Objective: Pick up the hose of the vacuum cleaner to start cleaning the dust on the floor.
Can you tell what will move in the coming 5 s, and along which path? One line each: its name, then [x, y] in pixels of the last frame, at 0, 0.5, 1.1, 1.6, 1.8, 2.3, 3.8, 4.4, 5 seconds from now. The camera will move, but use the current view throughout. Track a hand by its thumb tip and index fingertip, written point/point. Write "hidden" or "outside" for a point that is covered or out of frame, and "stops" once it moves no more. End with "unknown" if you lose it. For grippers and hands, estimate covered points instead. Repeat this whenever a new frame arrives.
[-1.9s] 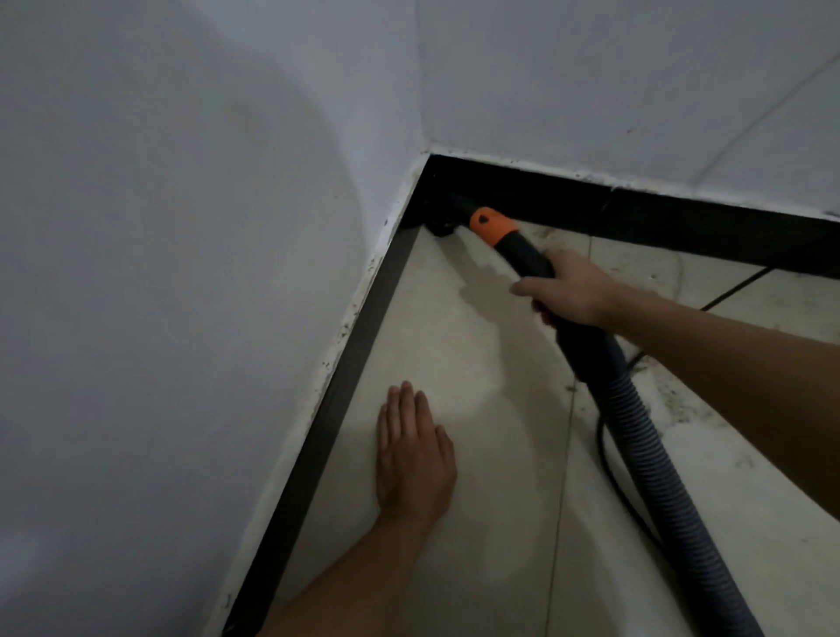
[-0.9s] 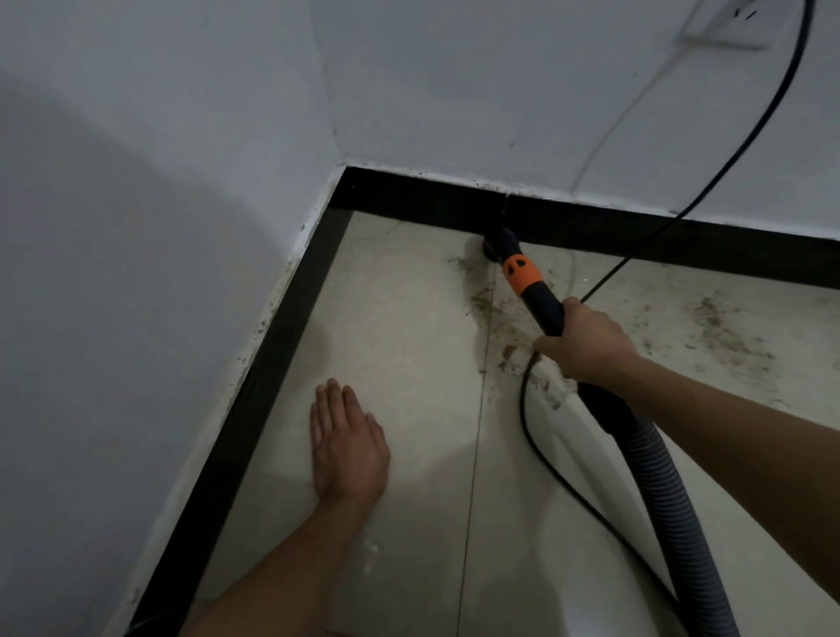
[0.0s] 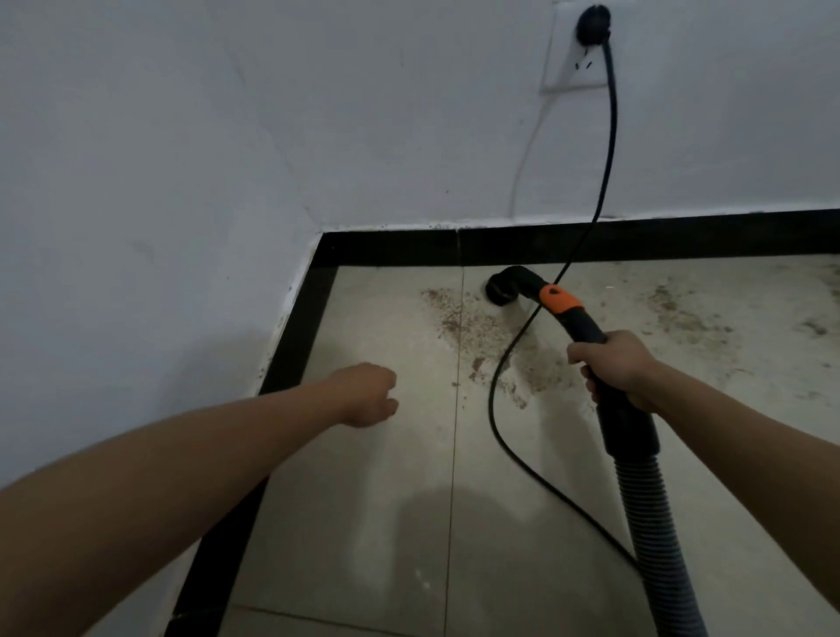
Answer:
black vacuum hose with orange collar and brush nozzle: [583, 328] [541, 321] [490, 320] [636, 355] [667, 392] [691, 456] [605, 449] [559, 397] [558, 402]
left hand: [397, 394]/[388, 376] [401, 464]/[383, 434] [400, 474]/[385, 454] [400, 474]/[381, 450] [400, 471]/[381, 443] [406, 477]/[388, 447] [411, 485]/[391, 465] stops
right hand: [569, 365]/[576, 365] [531, 353]/[540, 352] [487, 350]/[494, 344] [626, 397]/[635, 395] [656, 439]/[663, 435] [682, 506]/[694, 503] [599, 489]/[606, 483] [549, 428]/[557, 424] [554, 439]/[561, 430]

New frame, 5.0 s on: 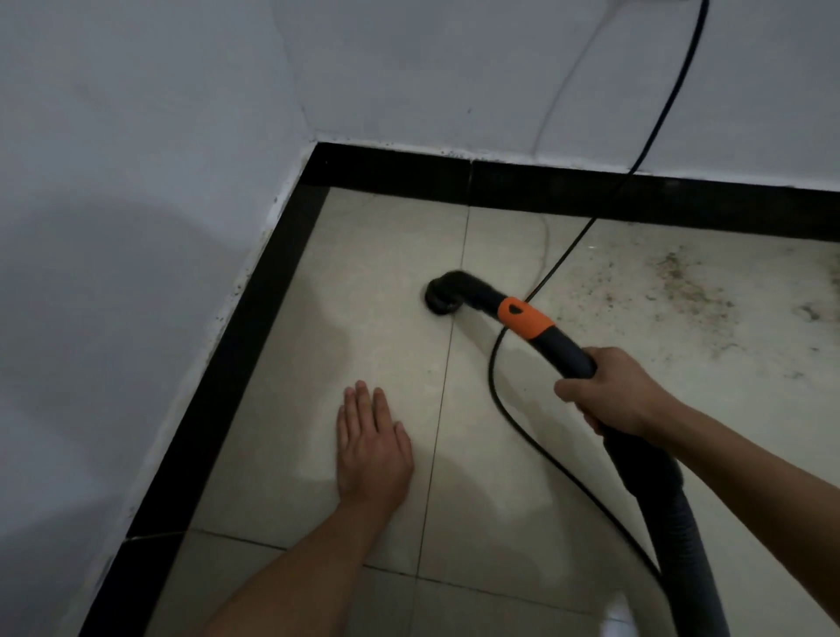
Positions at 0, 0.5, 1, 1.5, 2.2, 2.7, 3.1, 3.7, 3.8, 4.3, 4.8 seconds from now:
black vacuum hose with orange collar and brush nozzle: [566, 356] [610, 470] [701, 570] [798, 628] [717, 528] [675, 445] [668, 360] [595, 291] [595, 290] [726, 482] [820, 544]
left hand: [395, 425]/[375, 401] [392, 426]/[377, 392] [447, 434]/[436, 408] [497, 429]/[484, 401] [490, 400]/[476, 370] [486, 399]/[473, 371] [477, 366]/[452, 338] [476, 364]/[452, 338] [473, 367]/[451, 339] [473, 369]/[464, 346] [555, 408]/[547, 371]
right hand: [557, 393]/[565, 384] [606, 510]/[611, 500] [684, 614]/[705, 612] outside [700, 562]/[720, 566] [658, 476]/[672, 474] [644, 386]/[657, 383] [578, 315]/[589, 309] [581, 319]/[591, 311] [707, 515]/[732, 518] [780, 571]/[798, 575]

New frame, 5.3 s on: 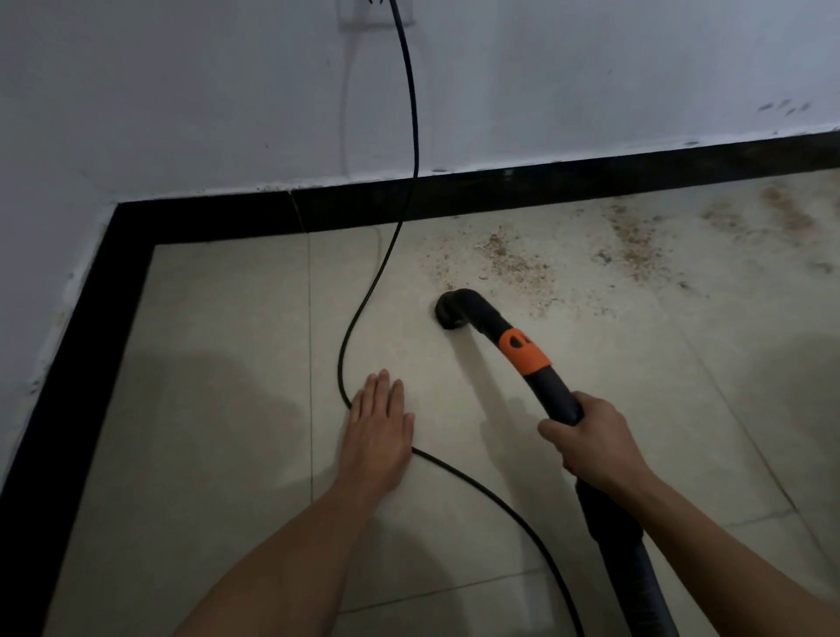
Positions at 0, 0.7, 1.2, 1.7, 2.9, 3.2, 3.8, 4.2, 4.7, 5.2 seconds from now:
black vacuum hose with orange collar and brush nozzle: [555, 397] [518, 333] [494, 284] [468, 306] [596, 370] [565, 345] [553, 294] [518, 279] [545, 325] [662, 434]
left hand: [407, 408]/[394, 375] [406, 412]/[394, 378] [405, 413]/[394, 385] [402, 412]/[391, 380] [435, 388]/[419, 365] [422, 380]/[411, 352] [430, 352]/[409, 332] [428, 353]/[407, 332] [427, 353]/[406, 329] [449, 362]/[435, 335]
right hand: [544, 429]/[553, 422] [507, 362]/[515, 356] [480, 310]/[491, 304] [460, 335]/[470, 323] [578, 400]/[588, 394] [550, 372]/[560, 369] [536, 318]/[546, 312] [502, 303]/[511, 298] [534, 353]/[543, 345] [638, 466]/[651, 464]

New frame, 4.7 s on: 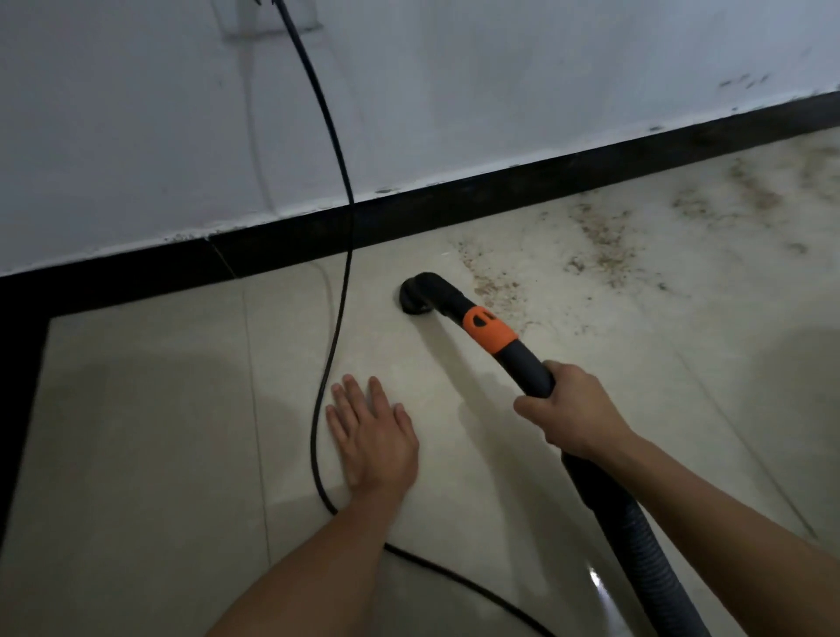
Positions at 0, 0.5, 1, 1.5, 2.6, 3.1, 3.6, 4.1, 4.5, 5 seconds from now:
black vacuum hose with orange collar and brush nozzle: [528, 370] [675, 490] [659, 446] [613, 404] [501, 307] [580, 288] [568, 369] [758, 494] [695, 447] [643, 405]
left hand: [397, 409]/[369, 382] [424, 419]/[404, 386] [433, 426]/[410, 389] [433, 426]/[410, 388] [431, 427]/[409, 395] [431, 427]/[409, 398] [429, 428]/[407, 396] [452, 432]/[433, 395] stops
right hand: [518, 405]/[528, 394] [653, 531]/[668, 528] [636, 480]/[649, 477] [594, 436]/[606, 431] [488, 338]/[499, 330] [561, 319]/[573, 314] [558, 402]/[568, 391] [720, 528]/[736, 528] [671, 482]/[682, 475] [625, 438]/[636, 431]

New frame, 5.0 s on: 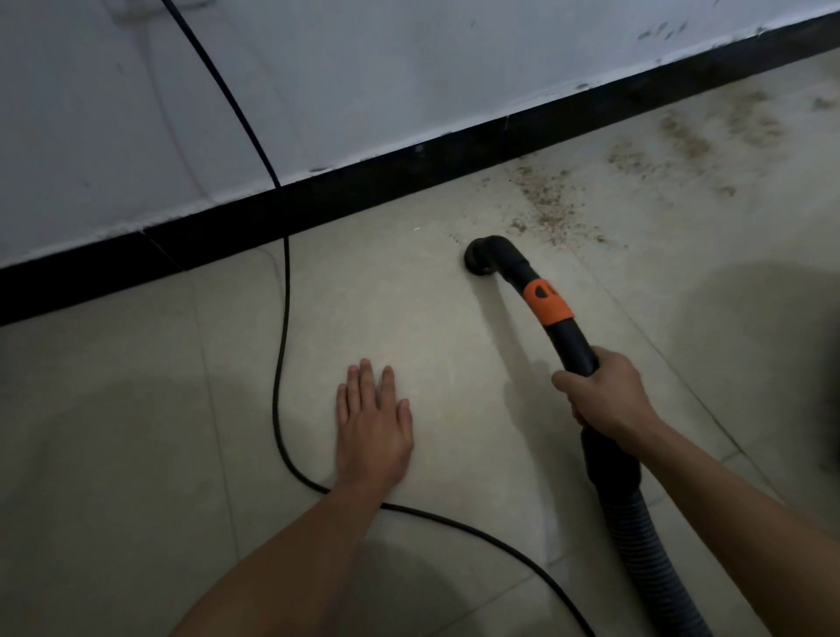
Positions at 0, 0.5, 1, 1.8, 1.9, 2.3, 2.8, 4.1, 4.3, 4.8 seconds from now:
black vacuum hose with orange collar and brush nozzle: [572, 347] [542, 298] [547, 248] [635, 386] [672, 413] [717, 503] [746, 477] [614, 290] [590, 303] [563, 232]
left hand: [401, 401]/[384, 368] [401, 400]/[383, 371] [400, 401]/[383, 373] [402, 400]/[380, 379] [405, 397]/[385, 371] [473, 395]/[457, 366] [473, 342]/[461, 317] [440, 255]/[431, 236] stops
right hand: [558, 380]/[568, 372] [525, 327]/[537, 320] [530, 278]/[541, 274] [617, 419]/[629, 414] [651, 446]/[668, 444] [693, 539]/[712, 541] [707, 501]/[725, 506] [592, 315]/[603, 305] [573, 326]/[584, 314] [545, 255]/[556, 246]

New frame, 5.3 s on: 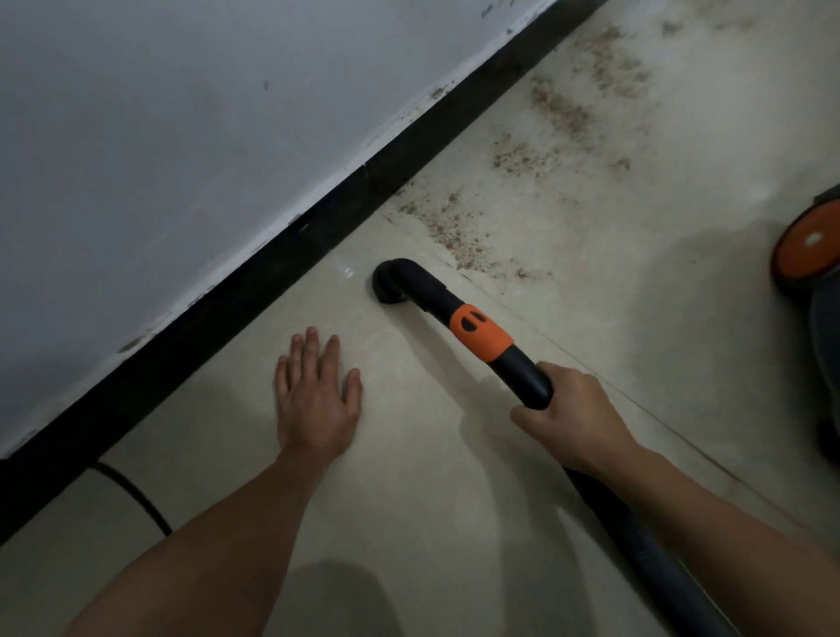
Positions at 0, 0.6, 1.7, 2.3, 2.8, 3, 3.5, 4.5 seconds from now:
black vacuum hose with orange collar and brush nozzle: [524, 378] [686, 412] [544, 298] [499, 275] [627, 361] [666, 350] [565, 270] [727, 429]
left hand: [350, 371]/[329, 340] [369, 357]/[334, 338] stops
right hand: [517, 413]/[529, 405] [662, 444]/[678, 443] [530, 330]/[542, 326] [486, 310]/[496, 304] [610, 389]/[622, 385] [646, 381]/[663, 384] [550, 305]/[560, 300] [705, 467]/[723, 465]

